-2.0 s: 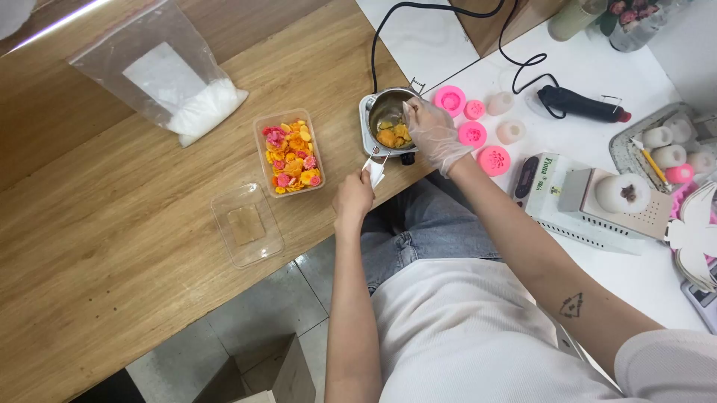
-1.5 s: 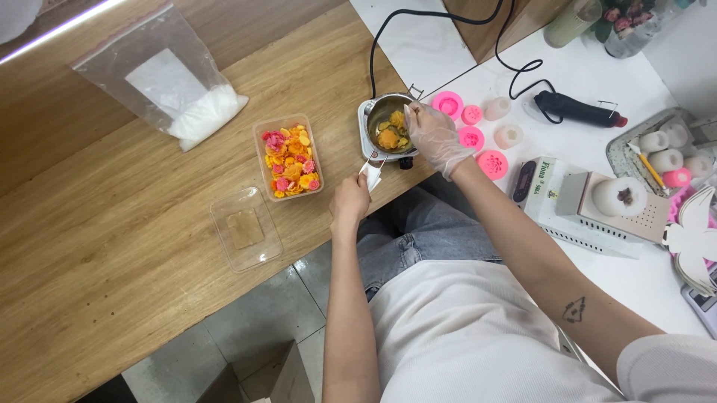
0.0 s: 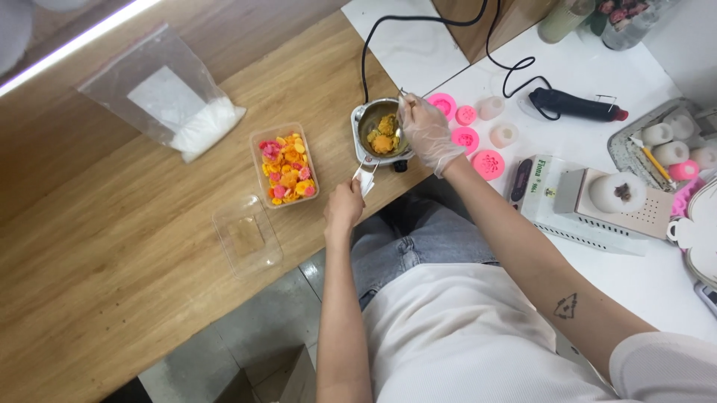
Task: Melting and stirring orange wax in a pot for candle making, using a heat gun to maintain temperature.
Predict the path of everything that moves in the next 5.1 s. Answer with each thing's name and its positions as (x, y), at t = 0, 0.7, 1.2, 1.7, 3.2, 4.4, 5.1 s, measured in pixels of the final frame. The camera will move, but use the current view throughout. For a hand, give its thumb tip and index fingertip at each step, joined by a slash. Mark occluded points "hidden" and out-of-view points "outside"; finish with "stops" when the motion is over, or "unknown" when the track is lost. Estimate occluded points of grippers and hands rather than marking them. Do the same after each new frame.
right hand: (404, 101)/(405, 112) (386, 103)/(391, 111) (390, 108)/(391, 110) (397, 104)/(395, 107) (391, 105)/(393, 113) (392, 104)/(394, 114) (391, 107)/(392, 122)

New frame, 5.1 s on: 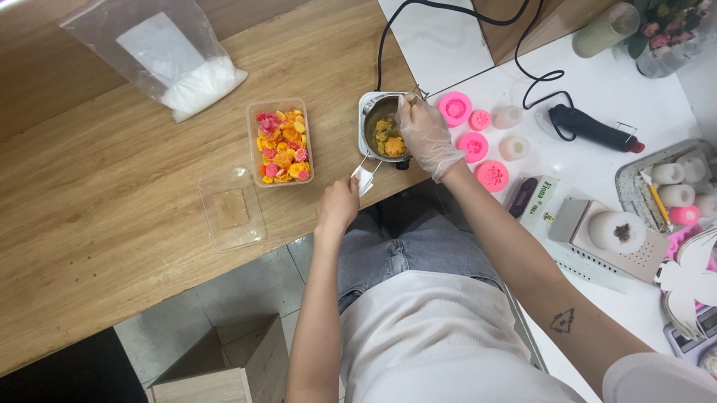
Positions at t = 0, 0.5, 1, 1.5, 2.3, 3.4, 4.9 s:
right hand: (404, 99)/(403, 115) (404, 96)/(405, 107) (405, 103)/(406, 121) (415, 103)/(411, 105) (415, 114)/(411, 111) (407, 110)/(408, 112) (412, 103)/(410, 109)

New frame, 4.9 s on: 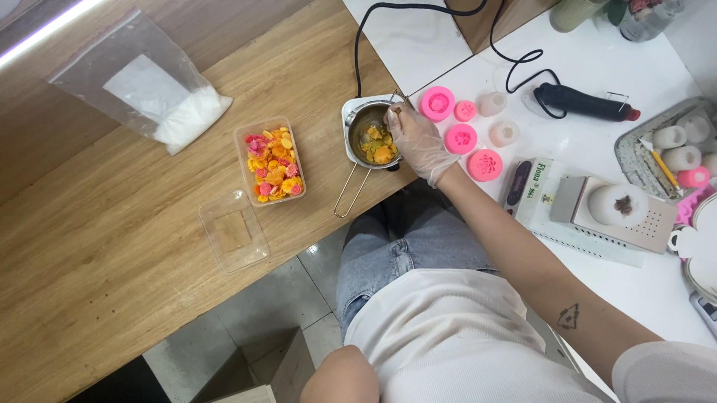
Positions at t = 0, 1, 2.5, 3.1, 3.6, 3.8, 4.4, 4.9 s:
long metal stirring spoon: (389, 116) (390, 126) (384, 137) (384, 135) (382, 128) (386, 123) (379, 128) (380, 131)
folded white tissue: hidden (334, 186) (365, 210) (372, 201) stops
right hand: (391, 113)/(391, 119) (391, 124)/(392, 126) (386, 133)/(386, 134) (384, 132)/(386, 132) (384, 122)/(385, 129) (389, 117)/(389, 124) (380, 121)/(380, 129) (379, 127)/(382, 131)

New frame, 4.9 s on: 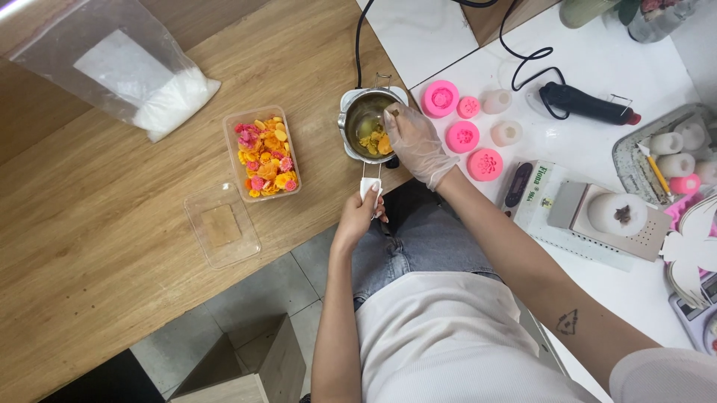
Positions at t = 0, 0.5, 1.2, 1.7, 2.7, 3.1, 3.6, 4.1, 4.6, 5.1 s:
long metal stirring spoon: (385, 118) (389, 116) (385, 113) (383, 114) (379, 116) (379, 117) (390, 121) (393, 103) (382, 111) (382, 118)
right hand: (386, 113)/(387, 117) (391, 111)/(392, 120) (384, 109)/(385, 117) (381, 113)/(384, 118) (376, 114)/(385, 120) (380, 117)/(382, 120) (390, 114)/(389, 119) (395, 100)/(390, 110) (384, 105)/(381, 111) (380, 115)/(380, 120)

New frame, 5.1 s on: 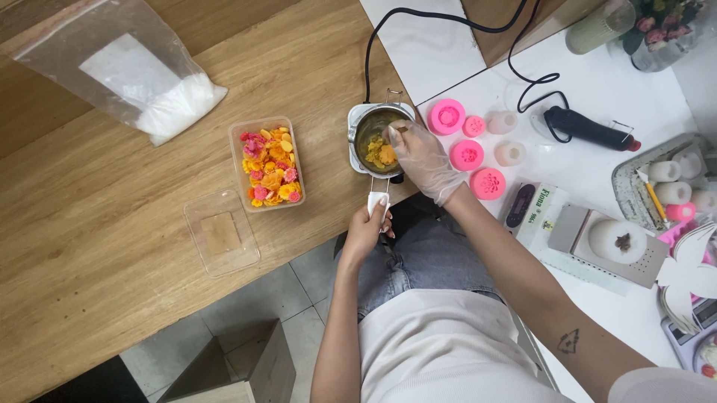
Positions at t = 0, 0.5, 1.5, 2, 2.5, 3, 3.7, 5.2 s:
long metal stirring spoon: (392, 133) (405, 123) (400, 142) (396, 144) (401, 139) (392, 142) (403, 128) (410, 130)
right hand: (391, 131)/(389, 135) (409, 122)/(400, 120) (409, 135)/(409, 140) (411, 124)/(409, 132) (407, 122)/(406, 132) (400, 122)/(400, 133) (414, 119)/(410, 130) (418, 124)/(416, 129)

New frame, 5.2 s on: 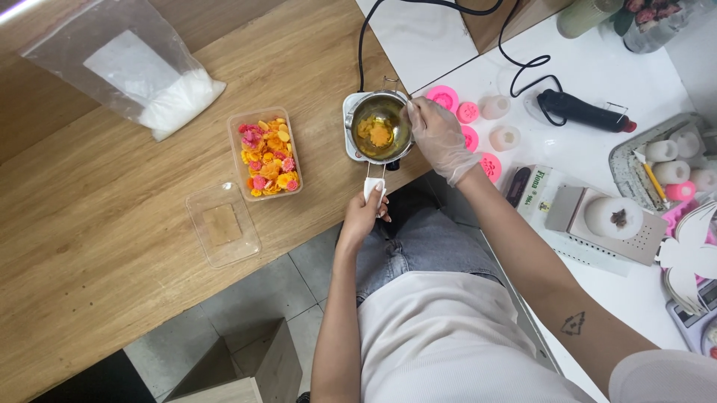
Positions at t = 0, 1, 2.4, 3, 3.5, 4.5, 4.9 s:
long metal stirring spoon: (404, 118) (387, 134) (417, 123) stops
black heat gun with red nozzle: (585, 112) (585, 112) (585, 112) (586, 95) (609, 89) (509, 123) (501, 129)
right hand: (410, 106)/(409, 113) (401, 113)/(397, 125) (565, 109)/(561, 105) (560, 102)/(577, 84) (663, 31)/(642, 50) (592, 103)/(558, 108) (580, 115)/(549, 119)

